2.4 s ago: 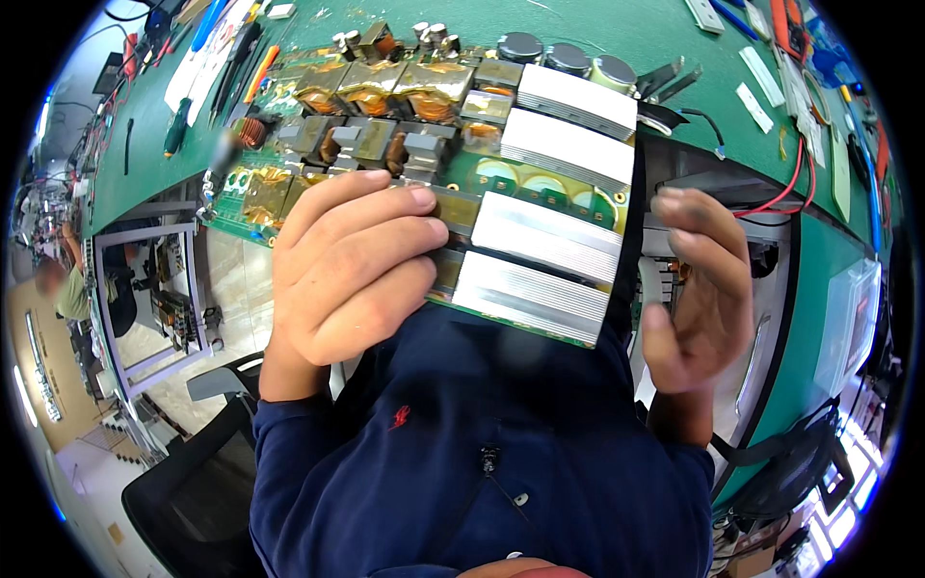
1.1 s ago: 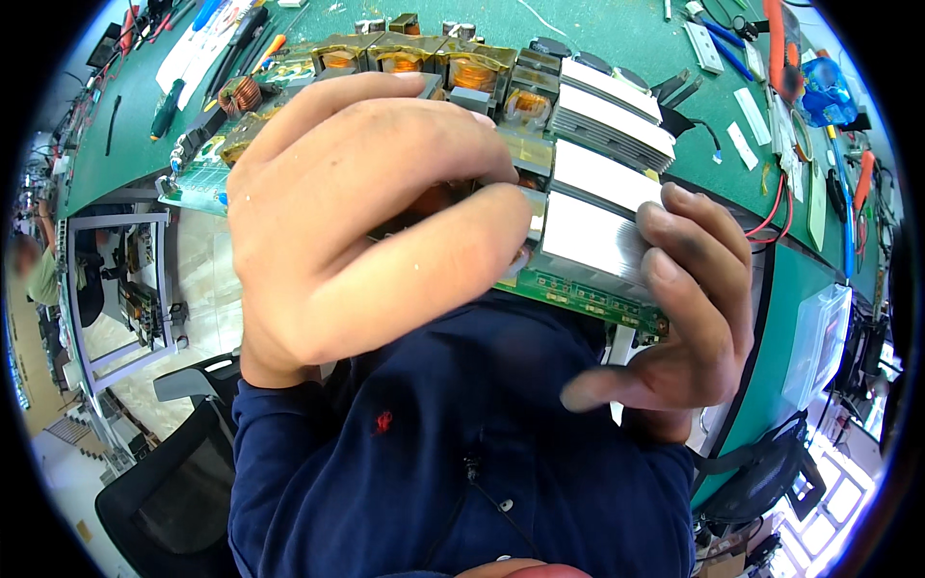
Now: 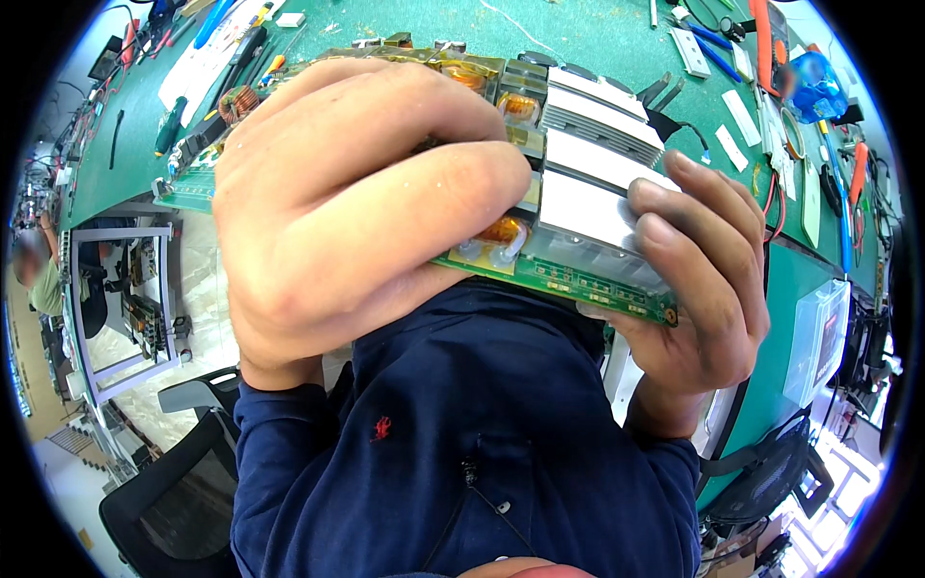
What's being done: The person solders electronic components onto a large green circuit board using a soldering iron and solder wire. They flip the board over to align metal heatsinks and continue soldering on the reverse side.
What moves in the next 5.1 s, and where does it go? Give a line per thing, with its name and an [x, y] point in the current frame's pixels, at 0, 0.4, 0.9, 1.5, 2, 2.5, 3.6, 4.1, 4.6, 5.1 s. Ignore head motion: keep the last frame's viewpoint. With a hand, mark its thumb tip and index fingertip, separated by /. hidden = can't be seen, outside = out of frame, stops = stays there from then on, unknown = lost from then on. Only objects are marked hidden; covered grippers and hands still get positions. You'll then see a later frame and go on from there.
large green circuit board: [426, 166] [425, 163] [422, 166] [424, 168] [394, 158] [390, 162] [392, 170] [400, 105] outside outside
left hand: [489, 257]/[489, 160] [493, 263]/[486, 167] [488, 261]/[490, 172] [489, 267]/[488, 177] [486, 249]/[484, 166] [494, 256]/[486, 167] [493, 253]/[484, 165] [483, 153]/[499, 41] outside outside
right hand: [559, 308]/[646, 200] [552, 317]/[592, 178] [549, 314]/[578, 183] [550, 317]/[576, 177] [571, 267]/[568, 139] [579, 267]/[566, 144] [567, 273]/[563, 154] [644, 225]/[680, 12] [715, 32]/outside outside

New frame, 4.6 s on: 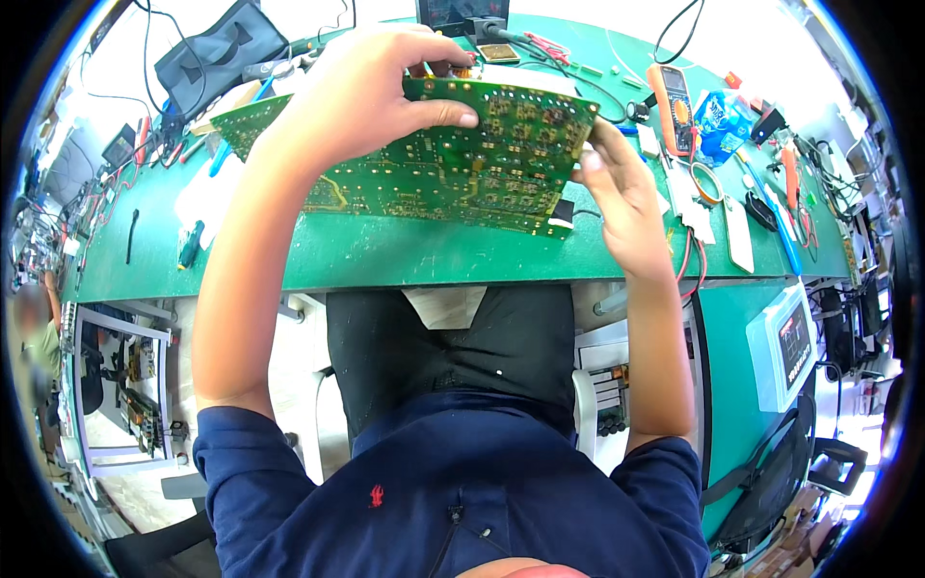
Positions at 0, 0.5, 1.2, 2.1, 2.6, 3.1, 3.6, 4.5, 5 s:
large green circuit board: [419, 159] [427, 130] [427, 173] [398, 202] [397, 208] [404, 219] [401, 213] [409, 216] [402, 213]
left hand: [461, 116]/[459, 62] [465, 52]/[449, 48] [475, 93]/[448, 105] [480, 127]/[461, 135] [461, 126]/[455, 125] [359, 113]/[360, 111] [352, 90]/[360, 89] [414, 249]/[422, 164] [437, 289]/[447, 279]
right hand: [580, 150]/[570, 110] [546, 92]/[539, 75] [540, 121]/[532, 132] [549, 144]/[537, 148] [536, 146]/[528, 164] [528, 142]/[522, 163] [527, 143]/[521, 164] [519, 144]/[515, 166] [523, 128]/[515, 161]

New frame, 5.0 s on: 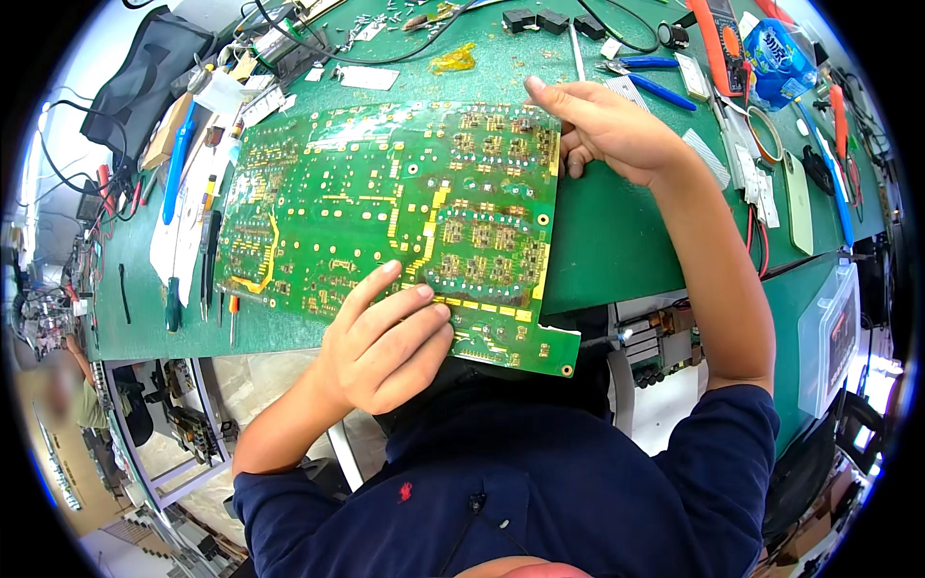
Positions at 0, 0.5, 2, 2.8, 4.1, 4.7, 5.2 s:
large green circuit board: [379, 217] [382, 207] [388, 207] [418, 187] stops
silver solder wire: hidden hidden [254, 129] [260, 73] [322, 15] [318, 26] [345, 14]
left hand: [434, 336]/[442, 328] [424, 331]/[421, 307] [303, 105]/[308, 99] [284, 45]/[293, 19] [371, 31]/[362, 8] [381, 36]/[348, 19] [363, 33]/[327, 30]
right hand: [520, 82]/[516, 121] [540, 50]/[527, 97] [588, 55]/[570, 55] [578, 53]/[561, 59] outside outside outside

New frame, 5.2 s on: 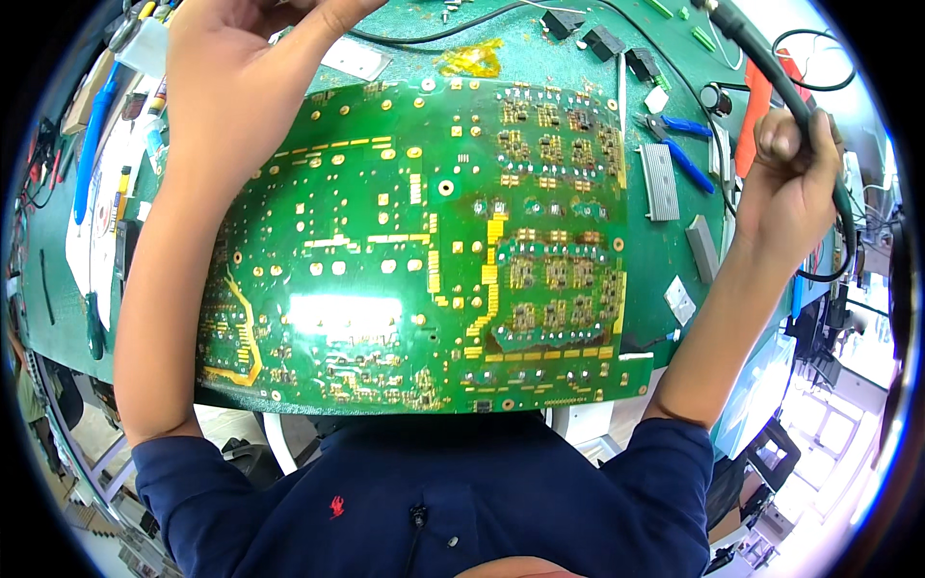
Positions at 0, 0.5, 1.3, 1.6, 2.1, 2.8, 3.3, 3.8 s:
soldering iron: [754, 51] [762, 22] [729, 133] [679, 135] [674, 119] [669, 121] [669, 118] [660, 113]
silver solder wire: [405, 4] [422, 4] [425, 35] [435, 32] [434, 30] [435, 30] hidden hidden
left hand: outside [325, 21]/outside [319, 43]/[328, 8] [339, 41]/[343, 6] [363, 34]/[365, 3] [372, 31]/[370, 13] unknown
right hand: [822, 127]/[795, 87] [838, 163]/[804, 89] [855, 196]/[793, 131] [830, 174]/[753, 122] [823, 163]/[750, 112] [819, 160]/[745, 112] [819, 157]/[744, 112] [808, 149]/[738, 109]

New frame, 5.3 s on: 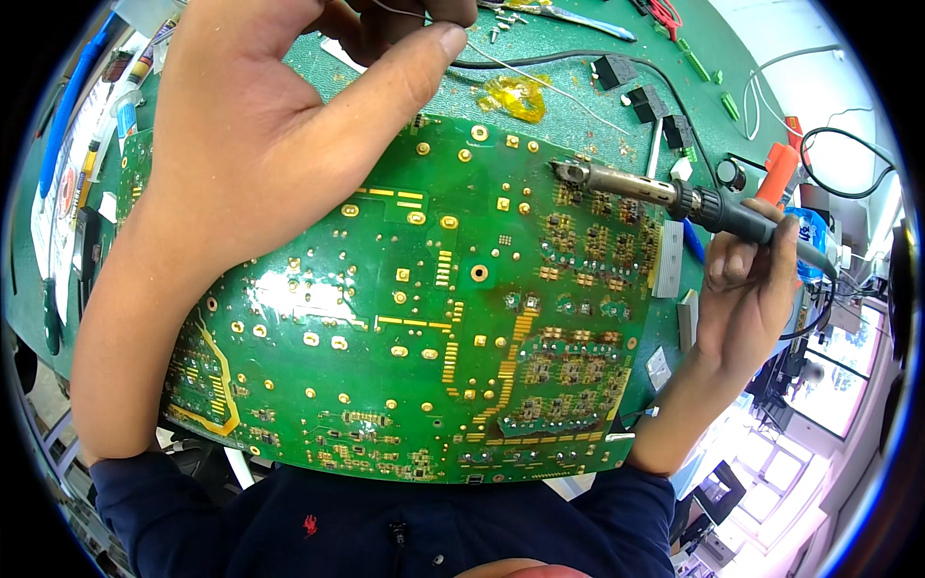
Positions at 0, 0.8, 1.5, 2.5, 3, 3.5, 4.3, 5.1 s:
soldering iron: [702, 205] [690, 189] [694, 189] [745, 185] [750, 172] [742, 172] [717, 167] [736, 192]
silver solder wire: [510, 66] [511, 62] [511, 63] [547, 52] [531, 68] [513, 86] [526, 74] [508, 26]
left hand: [430, 45]/[436, 20] [425, 42]/[431, 17] [434, 41]/[440, 15] [386, 55]/[380, 11] [420, 33]/outside [435, 63]/[487, 24] [422, 48]/[467, 31] outside
right hand: [800, 224]/[742, 191] [760, 191]/[718, 183] [774, 197]/[726, 183] [835, 261]/[784, 196] [838, 268]/[786, 186] [834, 259]/[781, 188] [796, 224]/[755, 179] [801, 233]/[759, 187]

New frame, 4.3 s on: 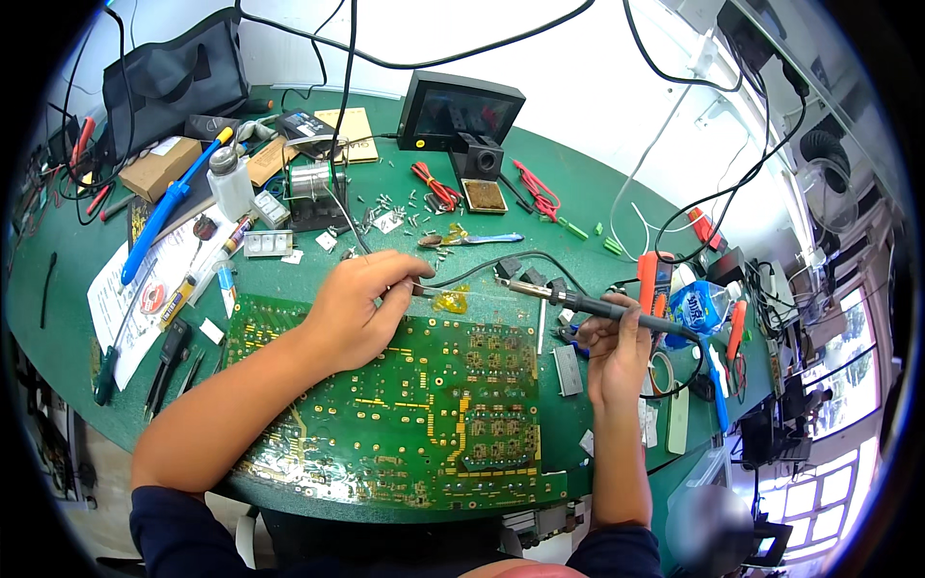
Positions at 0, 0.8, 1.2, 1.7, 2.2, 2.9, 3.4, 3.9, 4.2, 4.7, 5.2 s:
soldering iron: [575, 301] [581, 309] [571, 318] stops
silver solder wire: [448, 292] [438, 271] [449, 300] [452, 315] stops
left hand: [405, 285]/[423, 275] [398, 262]/[406, 255] [414, 298]/[407, 278] [420, 309]/[405, 300] [417, 310]/[404, 298] [419, 309]/[407, 299] [423, 311]/[411, 300] stops
right hand: [639, 304]/[606, 294] [625, 308]/[597, 299] stops

